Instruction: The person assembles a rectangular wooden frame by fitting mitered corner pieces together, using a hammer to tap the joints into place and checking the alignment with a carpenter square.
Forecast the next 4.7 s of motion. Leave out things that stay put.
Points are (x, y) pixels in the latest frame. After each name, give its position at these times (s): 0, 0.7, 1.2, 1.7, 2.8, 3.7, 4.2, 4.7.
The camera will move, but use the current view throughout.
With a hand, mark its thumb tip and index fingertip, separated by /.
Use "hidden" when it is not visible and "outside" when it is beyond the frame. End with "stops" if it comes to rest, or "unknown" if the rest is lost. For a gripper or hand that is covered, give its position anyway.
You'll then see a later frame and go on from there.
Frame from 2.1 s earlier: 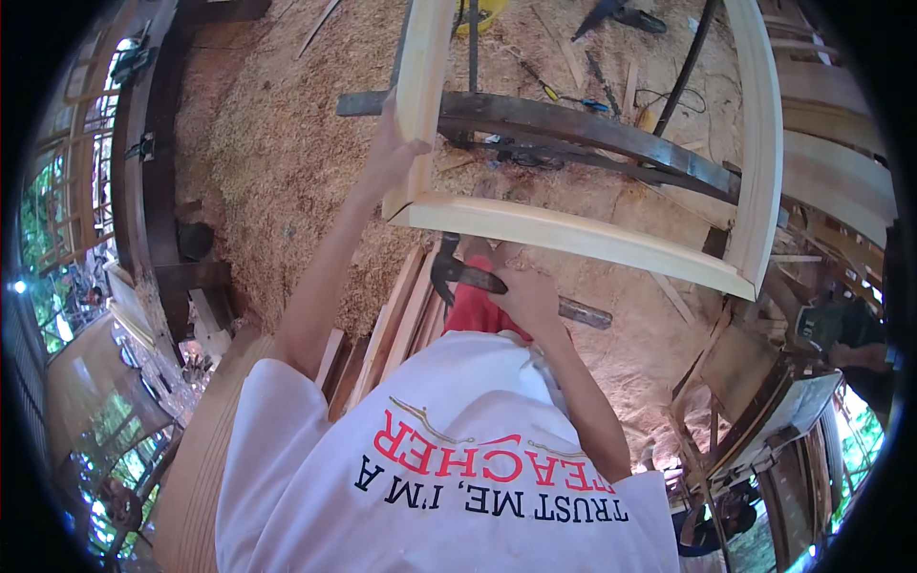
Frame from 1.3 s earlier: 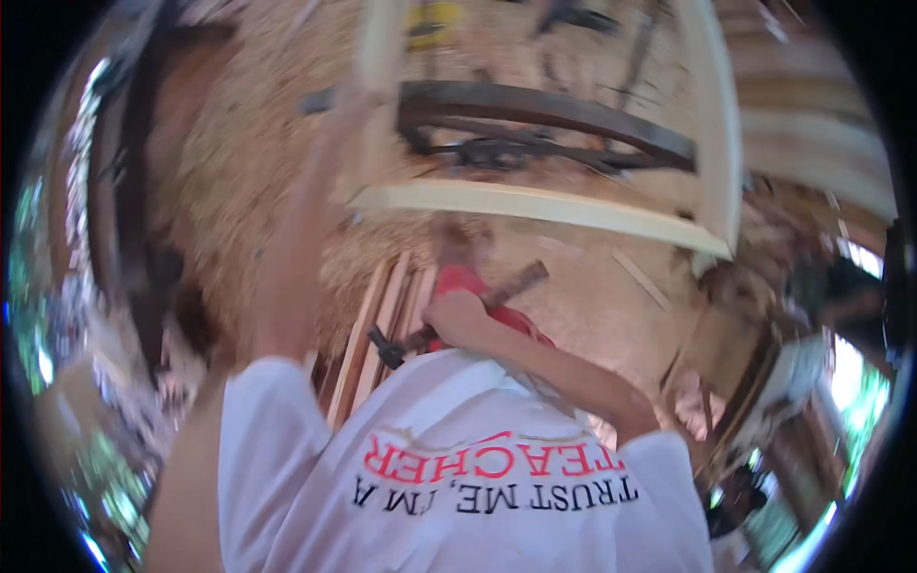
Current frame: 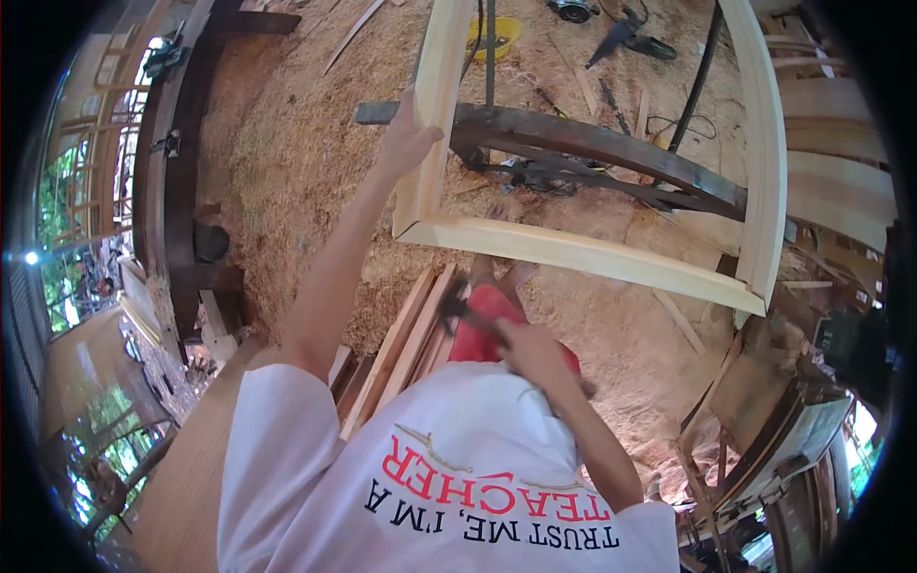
claw hammer with wooden handle: (494, 332) (479, 348) (472, 316) (499, 131) (396, 100) (709, 410) (769, 406) (789, 373)
three-sided light wooden frame: (587, 255) (569, 252) (568, 252) (547, 248) (579, 247) (651, 264) (677, 276) (719, 283)
left hand: (438, 130)/(416, 85) (437, 140)/(412, 94) (439, 135)/(414, 87) (443, 247)/(408, 217) (416, 247)/(400, 235) (770, 191)/(748, 135) (759, 192)/(751, 142) (747, 204)/(741, 163)
right hand: (500, 350)/(503, 334) (482, 353)/(476, 339) (483, 329)/(479, 301) (504, 154)/(515, 134) (431, 118)/(434, 106) (709, 403)/(707, 405) (773, 388)/(770, 393) (787, 356)/(787, 363)

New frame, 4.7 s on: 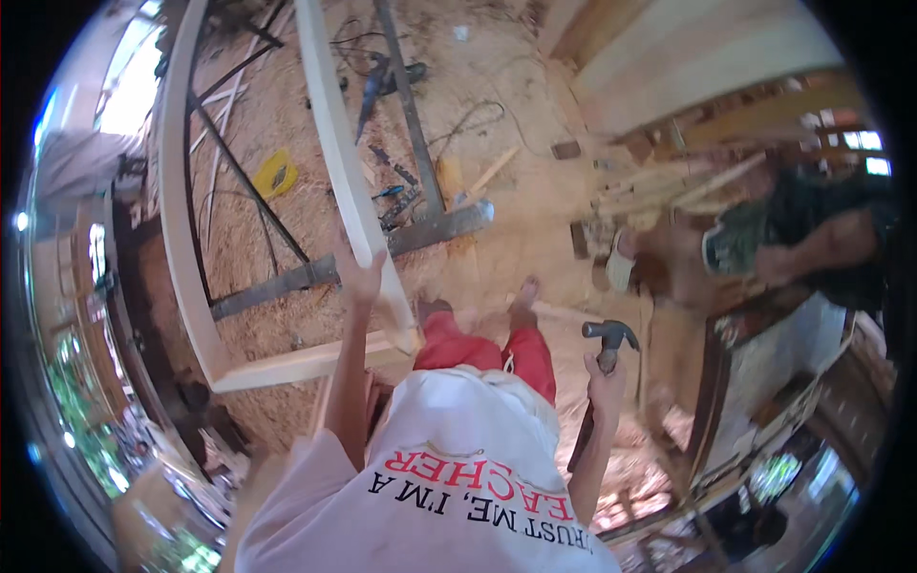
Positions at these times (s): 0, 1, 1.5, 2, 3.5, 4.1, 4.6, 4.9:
claw hammer with wooden handle: (602, 375) outside (318, 17) (314, 12) (338, 72) (301, 240) (348, 261) (347, 265)
three-sided light wooden frame: (315, 361) (315, 356) (318, 359) (312, 362) (287, 345) (309, 362) (310, 365) (313, 357)
left hand: (380, 250)/(346, 225) (419, 324)/(434, 357) (411, 332)/(434, 353) (416, 333)/(430, 358) (377, 329)/(405, 351) (400, 310)/(407, 349) (410, 296)/(413, 340) (416, 296)/(417, 334)
right hand: (589, 356)/(596, 362) (390, 5)/(373, 0) (329, 19)/(336, 15) (318, 9)/(318, 12) (347, 86)/(350, 75) (310, 241)/(309, 235) (365, 249)/(359, 240) (356, 259)/(352, 254)

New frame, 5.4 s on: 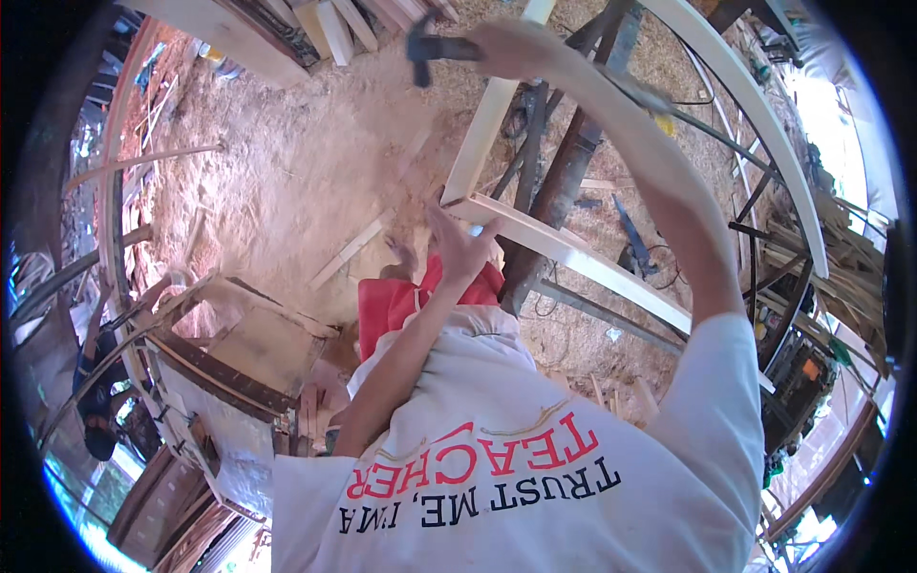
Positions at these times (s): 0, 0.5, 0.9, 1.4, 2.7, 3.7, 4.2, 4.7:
claw hammer with wooden handle: (480, 50) (438, 105) (421, 100) (438, 81) (462, 324) (382, 281) (338, 188) (279, 93)
three-sided light wooden frame: (497, 89) (504, 103) (500, 105) (527, 50) (537, 43) (556, 84) (523, 106) (513, 106)
left hand: (499, 222)/(432, 198) (495, 220)/(444, 197) (480, 218)/(449, 205) (479, 218)/(441, 203) (510, 245)/(553, 230) (443, 172)/(480, 234) (532, 222)/(538, 262) (537, 231)/(542, 257)
right hand: (483, 62)/(484, 52) (413, 88)/(404, 87) (425, 84)/(422, 81) (427, 90)/(429, 88) (467, 302)/(465, 309) (405, 276)/(396, 280) (356, 204)/(348, 201) (289, 121)/(282, 118)

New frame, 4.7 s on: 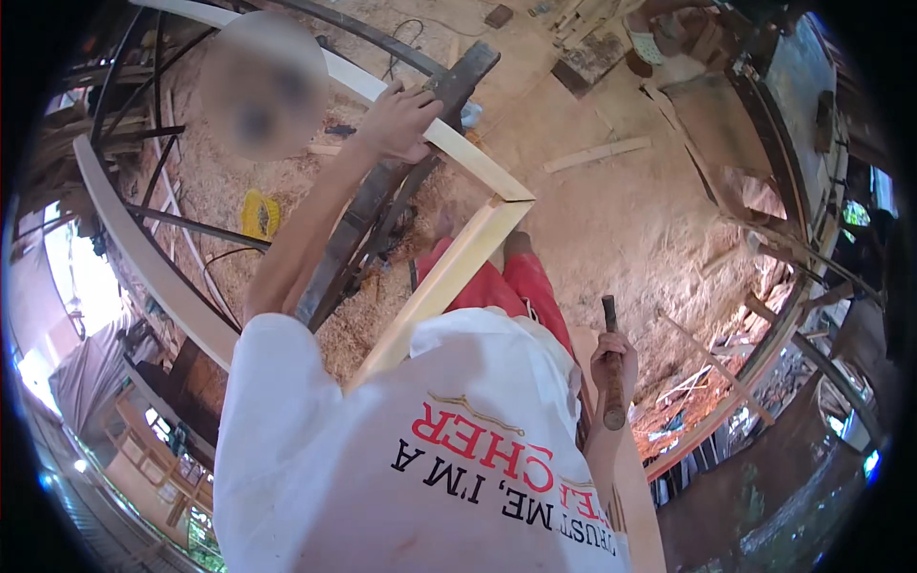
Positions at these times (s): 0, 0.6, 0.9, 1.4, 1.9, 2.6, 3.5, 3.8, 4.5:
claw hammer with wooden handle: (613, 361) (555, 319) (564, 313) (666, 189) (593, 155) (543, 112) (578, 167) (640, 281) (585, 332)
three-sided light wooden frame: (437, 291) (405, 294) (388, 312) (392, 334) (399, 334) (395, 333) (408, 315) (437, 290) (442, 284)
left hand: (428, 140)/(429, 113) (436, 144)/(442, 111) (444, 145)/(450, 111) (506, 261)/(478, 214) (492, 249)/(477, 212) (492, 279)/(465, 239) (391, 142)/(349, 105) (352, 102)/(362, 68) (372, 112)/(373, 85)
right hand: (617, 331)/(621, 338) (547, 273)/(556, 290) (559, 273)/(565, 283) (645, 161)/(650, 173) (556, 145)/(569, 146) (524, 122)/(537, 113) (555, 166)/(566, 168) (629, 269)/(633, 271) (592, 299)/(595, 309)

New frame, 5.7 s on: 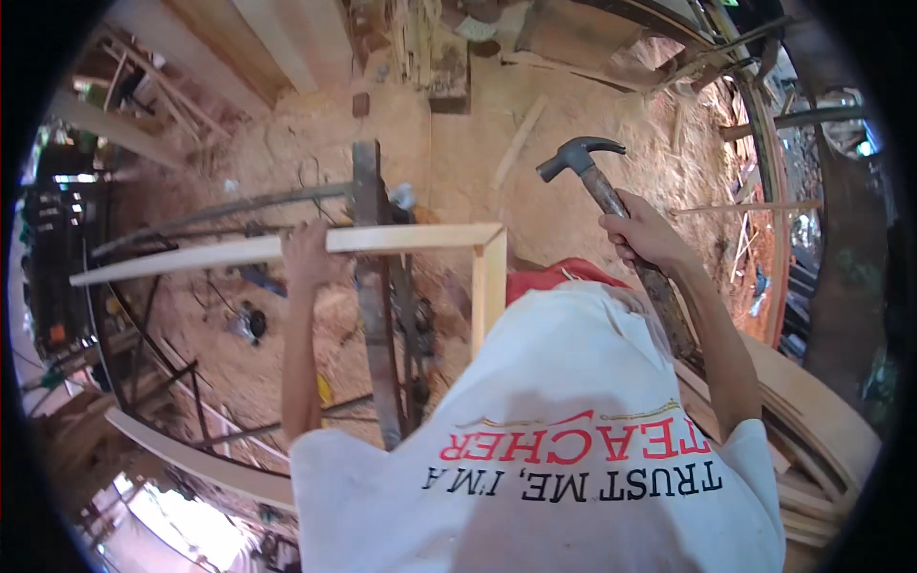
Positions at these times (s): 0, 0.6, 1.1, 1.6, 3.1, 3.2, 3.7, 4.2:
claw hammer with wooden handle: (619, 218) (566, 312) (608, 290) (566, 148) (571, 194) (564, 185) (586, 191) hidden
three-sided light wooden frame: (486, 327) (485, 346) (477, 363) (485, 384) (479, 387) (479, 389) (478, 391) (492, 377)
left hand: (351, 255)/(328, 236) (351, 247)/(336, 225) (359, 249)/(338, 222) (489, 265)/(429, 223) (507, 262)/(459, 225) (505, 263)/(456, 229) (464, 435)/(442, 459) (479, 505)/(475, 506)
right hand: (604, 225)/(608, 221) (544, 283)/(555, 289) (588, 263)/(603, 269) (544, 148)/(552, 150) (561, 207)/(562, 200) (557, 204)/(561, 193) (573, 196)/(577, 195) (625, 245)/(625, 241)

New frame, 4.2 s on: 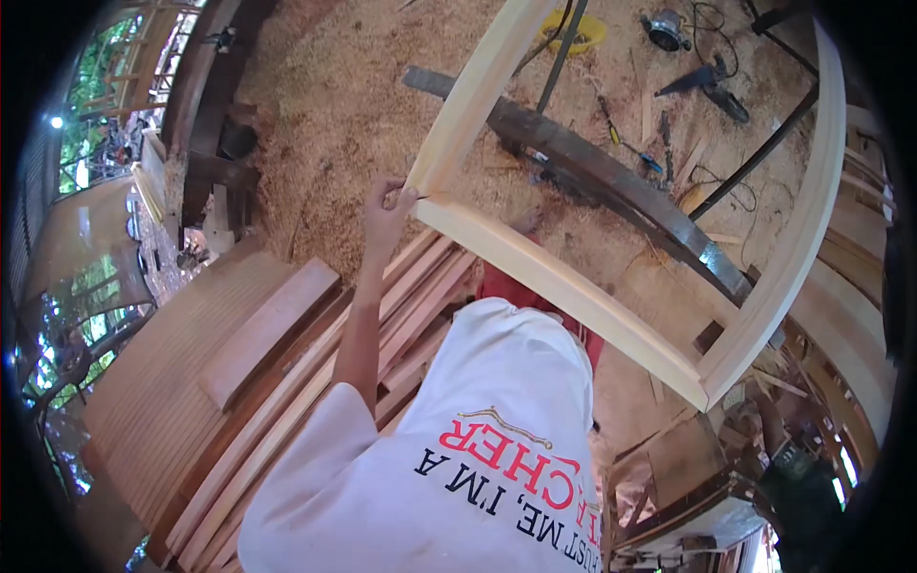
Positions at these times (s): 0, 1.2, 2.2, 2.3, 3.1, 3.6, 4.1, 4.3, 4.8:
claw hammer with wooden handle: hidden (483, 327) (449, 302) (451, 321) (364, 92) (386, 100) (600, 174) (604, 159) (614, 167)
three-sided light wooden frame: (573, 291) (578, 285) (572, 284) (572, 283) (551, 284) (563, 289) (579, 305) (567, 297) (569, 301)
left hand: (412, 194)/(405, 183) (460, 143)/(445, 90) (450, 142)/(436, 87) (451, 148)/(439, 94) (444, 233)/(405, 205) (435, 225)/(401, 207) (407, 208)/(398, 200) (394, 194)/(389, 195) (437, 150)/(415, 122)
right hand: (579, 432)/(580, 433) (464, 323)/(477, 316) (443, 305)/(453, 291) (446, 326)/(457, 306) (386, 81)/(389, 72) (399, 94)/(397, 93) (594, 173)/(593, 160) (584, 161)/(586, 139) (603, 160)/(614, 144)

